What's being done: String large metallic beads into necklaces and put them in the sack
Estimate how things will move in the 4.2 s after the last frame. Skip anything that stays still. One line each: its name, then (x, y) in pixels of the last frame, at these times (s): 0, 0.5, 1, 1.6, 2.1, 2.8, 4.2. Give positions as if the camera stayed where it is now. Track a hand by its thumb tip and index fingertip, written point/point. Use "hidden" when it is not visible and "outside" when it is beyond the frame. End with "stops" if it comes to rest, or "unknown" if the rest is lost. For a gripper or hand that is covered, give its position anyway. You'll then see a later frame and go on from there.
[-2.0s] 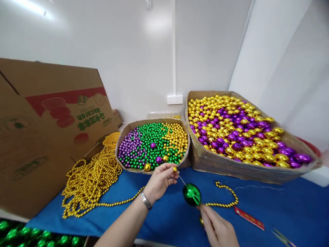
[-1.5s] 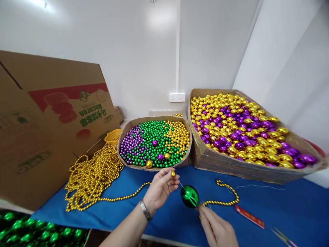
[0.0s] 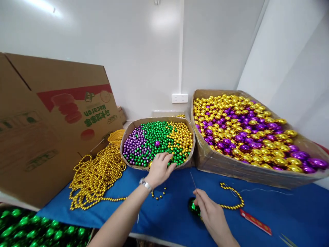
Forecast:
large-bead necklace strand: (194, 207) (192, 206) (194, 214) (193, 215) (192, 216) (198, 196) (188, 204)
long threading needle: (193, 181) (187, 187) (182, 191) (184, 197) (184, 197) hidden (182, 183)
medium purple bead: (166, 163) (168, 168) (166, 177) (173, 186) (173, 187) (218, 184) (191, 196)
left hand: (175, 166)/(176, 159) (167, 165)/(169, 160) (163, 172)/(168, 170) (175, 186)/(177, 177) (176, 189)/(178, 179) (205, 204)/(200, 186) (171, 170)/(173, 169)
right hand: (198, 197)/(192, 192) (199, 206)/(191, 200) (200, 208)/(192, 201) (198, 209)/(190, 203) (197, 210)/(188, 204) (216, 198)/(209, 193) (203, 209)/(194, 202)

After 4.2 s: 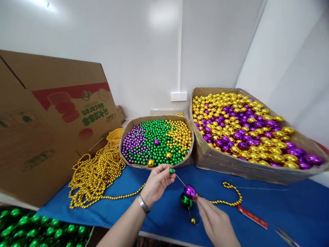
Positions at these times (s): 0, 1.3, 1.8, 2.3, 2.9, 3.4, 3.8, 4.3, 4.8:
long threading needle: (181, 180) (182, 175) (179, 180) (182, 182) (177, 174) (181, 169) (182, 169) (176, 175) (179, 188)
small gold bead: (193, 221) (194, 220) (194, 221) (193, 220) (193, 218) stops
medium purple bead: (190, 192) (192, 190) (190, 194) (189, 193) (193, 197) (196, 194) (198, 196) (194, 198) (189, 204)
small green bead: (172, 171) (186, 182) (183, 185) (184, 185) (187, 189) (191, 186) (192, 187) (187, 190) (183, 197)
medium gold bead: (169, 156) (172, 157) (173, 167) (178, 176) (181, 180) (185, 176) (186, 177) (181, 181) (175, 188)
small purple bead: hidden hidden hidden hidden hidden hidden hidden (174, 173) (170, 181)
left hand: (170, 168)/(171, 167) (171, 155)/(172, 152) (172, 166)/(171, 162) (180, 179)/(177, 170) (175, 172)/(176, 166) (167, 157)/(169, 160) (171, 155)/(172, 152) (174, 171)/(175, 167) (171, 181)/(172, 176)
right hand: (201, 205)/(193, 198) (202, 204)/(195, 197) (201, 208)/(194, 201) (200, 206)/(193, 200) (198, 205)/(197, 194) (201, 204)/(200, 193) (203, 207)/(202, 194) (201, 209)/(199, 196) (200, 216)/(195, 202)

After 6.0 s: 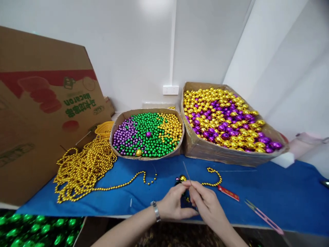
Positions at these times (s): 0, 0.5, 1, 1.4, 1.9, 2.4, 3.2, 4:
large-bead necklace strand: (182, 184) (197, 190) (233, 177) (220, 182) (231, 179) (235, 159) (196, 198) (197, 199)
long threading needle: (187, 172) (258, 150) (322, 36) outside outside hidden (216, 169) (202, 160)
small gold bead: hidden hidden hidden (231, 176) (243, 175) (250, 157) (204, 204) (204, 204)
medium purple bead: (185, 195) (193, 189) (228, 159) (239, 171) (253, 171) (261, 153) (212, 209) (212, 209)
small green bead: hidden hidden hidden (248, 165) (261, 167) (272, 148) (219, 212) (219, 212)
medium gold bead: (190, 191) (205, 188) (232, 142) (264, 162) (278, 164) (300, 144) (233, 205) (233, 205)
small purple bead: hidden (211, 186) (236, 177) (258, 170) (288, 159) (315, 138) (243, 215) (243, 215)
left hand: (196, 211)/(196, 189) (199, 199)/(199, 173) (221, 183)/(228, 177) (211, 191)/(212, 190) (206, 188)/(209, 181) (202, 166)/(203, 157) (184, 180)/(185, 178) (197, 175)/(196, 174)
right hand: (191, 188)/(183, 184) (241, 172)/(226, 168) (276, 79)/(259, 87) outside outside outside (223, 184)/(218, 183) (209, 169)/(208, 172)

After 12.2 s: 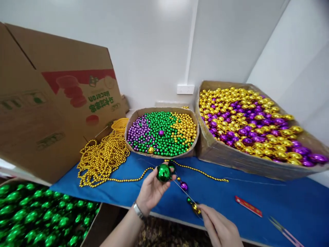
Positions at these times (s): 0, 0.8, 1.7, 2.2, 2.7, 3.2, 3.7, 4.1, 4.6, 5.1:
long threading needle: (184, 191) (190, 202) hidden hidden hidden (191, 169) (191, 170) (196, 178) (199, 176) (197, 170)
large green bead: (164, 173) (180, 191) (186, 193) (192, 189) (197, 185) (203, 181) (202, 180) (204, 187) (203, 189) (200, 183)
small gold bead: hidden hidden hidden hidden hidden (186, 160) (188, 164) (198, 180) (197, 183) (195, 186)
left hand: (158, 168)/(166, 163) (177, 194)/(181, 178) (187, 197)/(188, 180) (178, 148)/(179, 144) (178, 141)/(180, 141) (184, 158)/(185, 156) (190, 165)/(189, 159) (197, 174)/(197, 178) (199, 170)/(202, 169) (163, 133)/(161, 129)
right hand: (204, 214)/(197, 205) (200, 213)/(193, 208) (200, 209)/(194, 206) unknown

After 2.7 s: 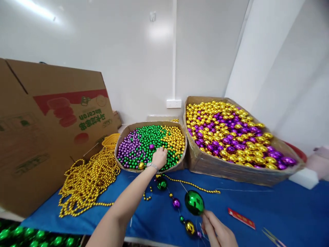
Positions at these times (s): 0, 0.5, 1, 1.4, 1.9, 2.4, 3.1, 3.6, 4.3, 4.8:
long threading needle: hidden (180, 184) (181, 184) (187, 193) (187, 190) (186, 183) (180, 189) (183, 195) (180, 182) (183, 180)
large green bead: (186, 200) (192, 195) (192, 194) (195, 202) (193, 204) (190, 198) (193, 198) (192, 199) stops
small gold bead: hidden (173, 174) (175, 178) (189, 194) (187, 198) (185, 201) stops
medium purple bead: (152, 147) (152, 147) (152, 147) (152, 147) (152, 147) (151, 146) (163, 174) (172, 184) (190, 194) (192, 193)
left hand: (168, 154)/(170, 154) (171, 172)/(173, 170) (177, 178)/(177, 173) (187, 188)/(187, 192) (185, 184)/(188, 182) (153, 148)/(152, 143) (164, 173)/(165, 168) (177, 190)/(175, 178) (174, 162)/(175, 159) (172, 161)/(174, 159)

